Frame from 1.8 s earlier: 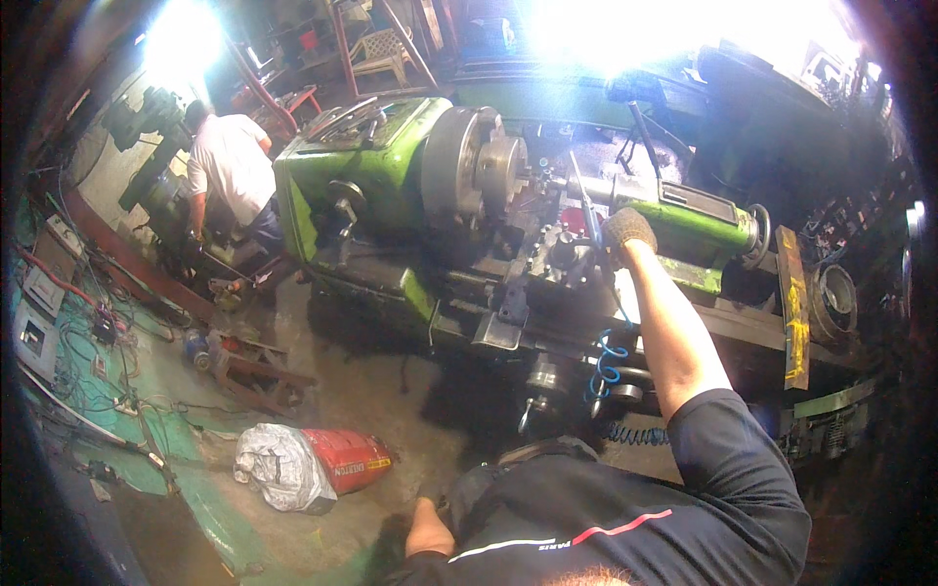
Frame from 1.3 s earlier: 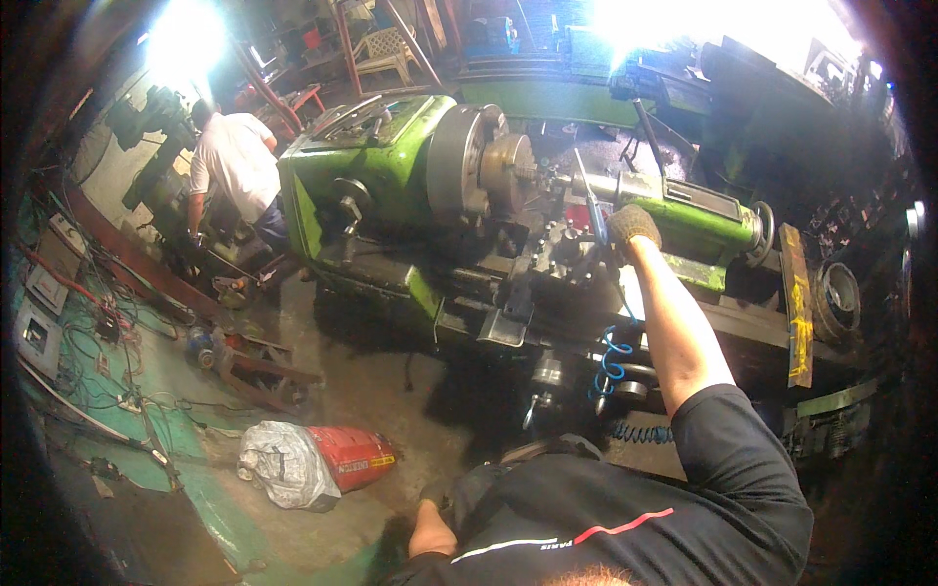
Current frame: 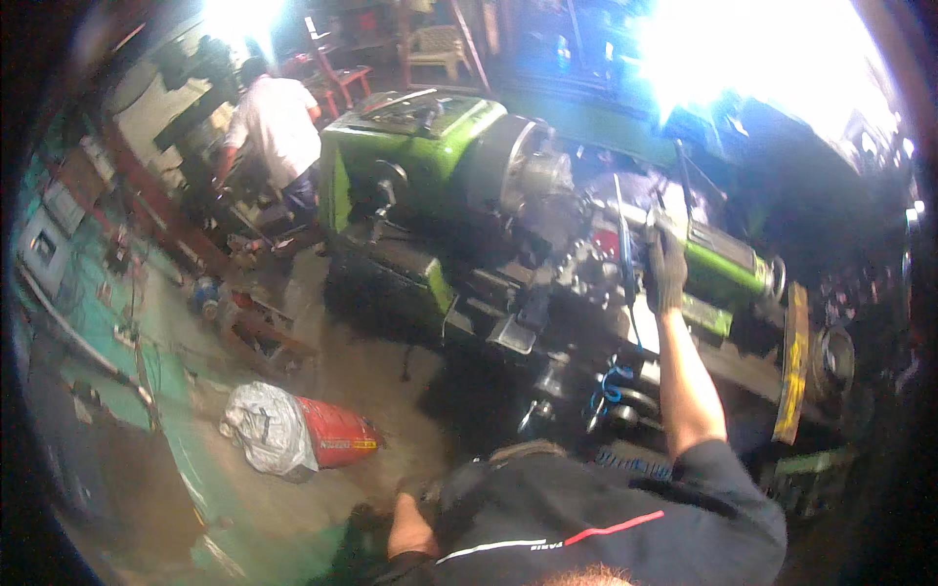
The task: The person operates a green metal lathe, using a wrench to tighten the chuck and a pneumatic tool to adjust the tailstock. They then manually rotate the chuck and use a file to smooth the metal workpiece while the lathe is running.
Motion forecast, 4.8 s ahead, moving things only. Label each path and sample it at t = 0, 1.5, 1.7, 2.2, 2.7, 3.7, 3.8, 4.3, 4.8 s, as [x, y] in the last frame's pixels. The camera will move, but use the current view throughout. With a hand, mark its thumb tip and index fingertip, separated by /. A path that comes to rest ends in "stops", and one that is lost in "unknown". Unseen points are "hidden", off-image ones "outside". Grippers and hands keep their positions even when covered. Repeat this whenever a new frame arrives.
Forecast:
blue air blow gun: [626, 246] [783, 387] [789, 384] [787, 383] [788, 381] [648, 244] [634, 217] [611, 245] [611, 245]
left hand: [430, 475]/[429, 483] [438, 481]/[435, 490] [441, 487]/[439, 495] [440, 511]/[437, 518] [446, 496]/[443, 503] [423, 476]/[422, 482] [422, 475]/[422, 482] [429, 476]/[422, 467] [547, 274]/[539, 262]
right hand: [638, 239]/[647, 226] [785, 391]/[758, 365] [785, 391]/[759, 367] [783, 402]/[757, 381] [780, 395]/[754, 374] [622, 266]/[641, 237] [613, 234]/[634, 213] [634, 240]/[653, 222] [632, 251]/[632, 245]

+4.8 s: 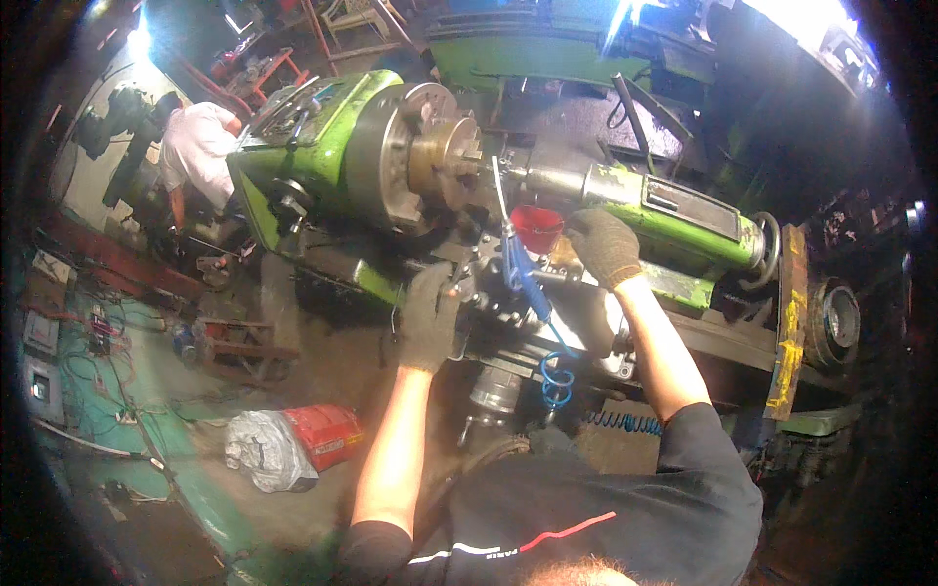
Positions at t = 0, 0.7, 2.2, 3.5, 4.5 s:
left hand: [452, 293]/[446, 273] [476, 283]/[480, 276] [513, 266]/[512, 256] [523, 260]/[516, 255] [517, 257]/[508, 259]
right hand: [573, 231]/[574, 221] [553, 245]/[562, 240] [573, 223]/[571, 208] [519, 143]/[523, 141] [502, 174]/[505, 165]

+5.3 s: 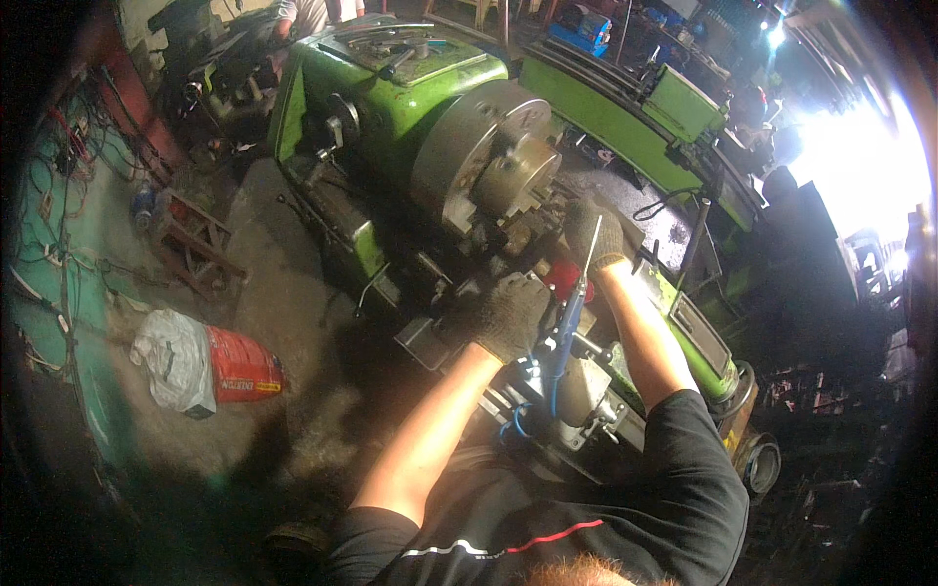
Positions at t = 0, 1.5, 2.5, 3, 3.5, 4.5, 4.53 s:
right hand: [562, 222]/[564, 212] [573, 204]/[576, 197] [565, 222]/[567, 213] [569, 215]/[573, 210] [568, 217]/[571, 214] [558, 242]/[557, 234] [557, 242]/[557, 234]

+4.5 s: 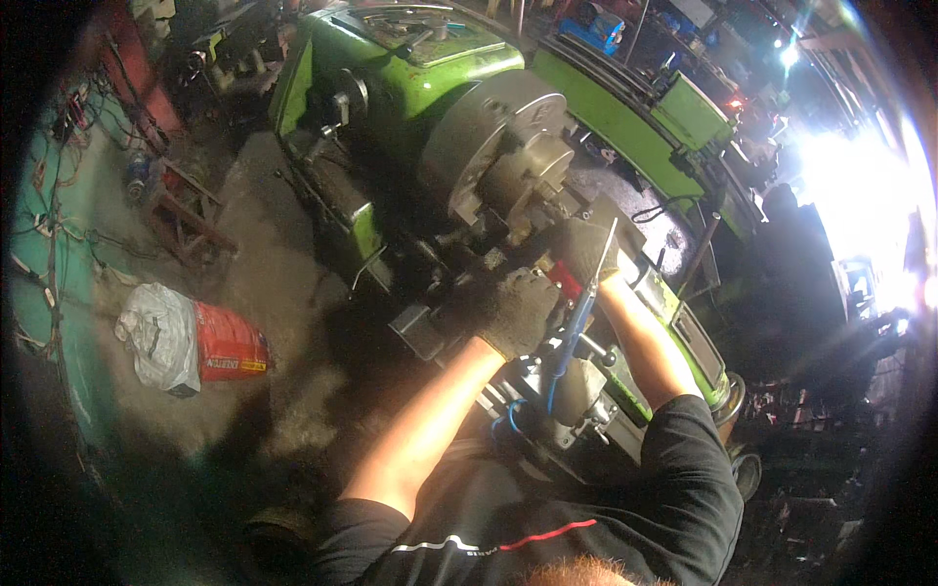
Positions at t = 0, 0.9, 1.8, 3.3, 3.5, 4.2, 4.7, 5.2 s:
left hand: [558, 307]/[551, 298] [556, 306]/[550, 295] [553, 304]/[548, 295] [554, 307]/[550, 299] [549, 309]/[546, 298] [537, 291]/[533, 290] [529, 304]/[533, 294] [527, 301]/[527, 291]
right hand: [563, 235]/[563, 227] [546, 241]/[548, 230] [545, 232]/[551, 231] [652, 265]/[653, 260] [625, 291]/[629, 288] [736, 386]/[747, 382] [736, 388]/[737, 381] [733, 391]/[736, 401]

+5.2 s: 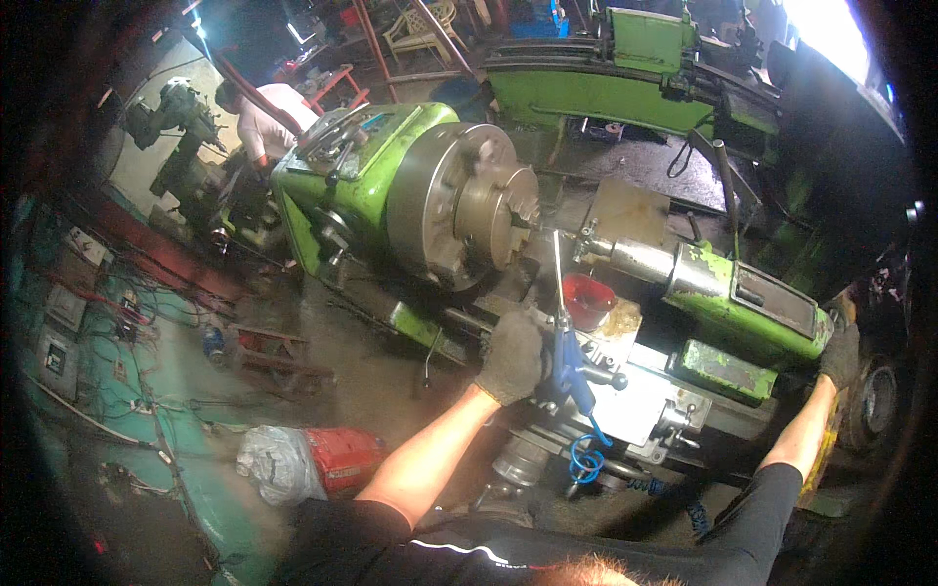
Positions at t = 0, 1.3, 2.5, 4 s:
blue air blow gun: [569, 359] [659, 373] [670, 358] [537, 340]
thin lathe control lever: [429, 360] [443, 354] [372, 341] hidden
left hand: [545, 345]/[543, 335] [449, 368]/[451, 375] [326, 198]/[319, 187] [333, 338]/[336, 319]
right hand: [838, 316]/[847, 324] [691, 347]/[712, 357] [705, 330]/[725, 340] [620, 320]/[671, 310]

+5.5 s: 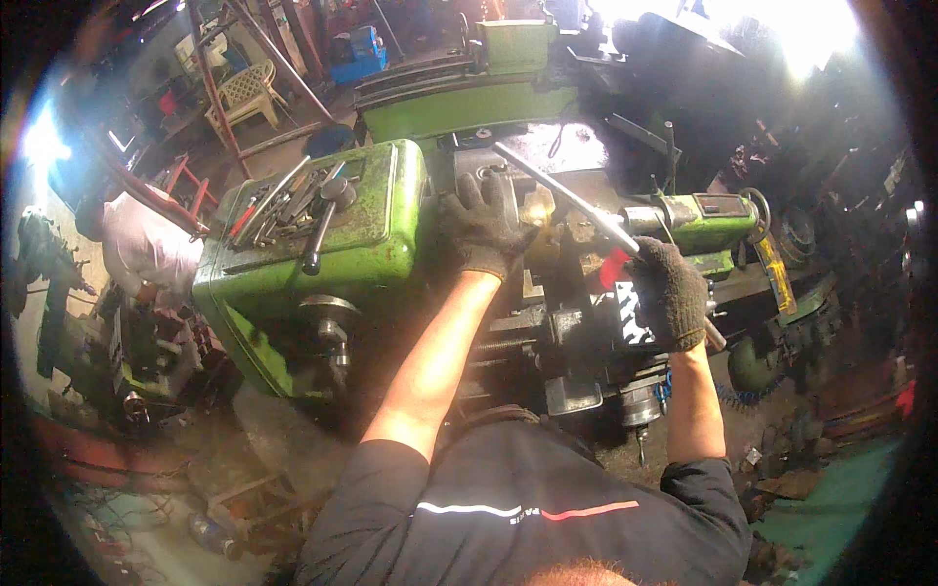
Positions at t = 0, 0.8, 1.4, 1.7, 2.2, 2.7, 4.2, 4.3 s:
long-handled steel chuck wrench: [604, 224] [596, 218] [580, 201] [608, 193] [602, 169] [592, 152] [478, 162] [473, 166]
round steel lathe chuck: [503, 212] [507, 212] [512, 229] stops
left hand: [540, 224]/[491, 175] [516, 194]/[479, 162] [534, 182]/[533, 158] [532, 163]/[518, 152] [554, 159]/[526, 150] [569, 150]/[529, 140] [504, 156]/[490, 151] [513, 154]/[498, 149]
right hand: [633, 269]/[638, 247] [614, 247]/[619, 235] [584, 223]/[590, 211] [660, 235]/[668, 227] [654, 184]/[659, 182] [656, 166]/[669, 166] [753, 203]/[766, 207] [759, 203]/[771, 209]

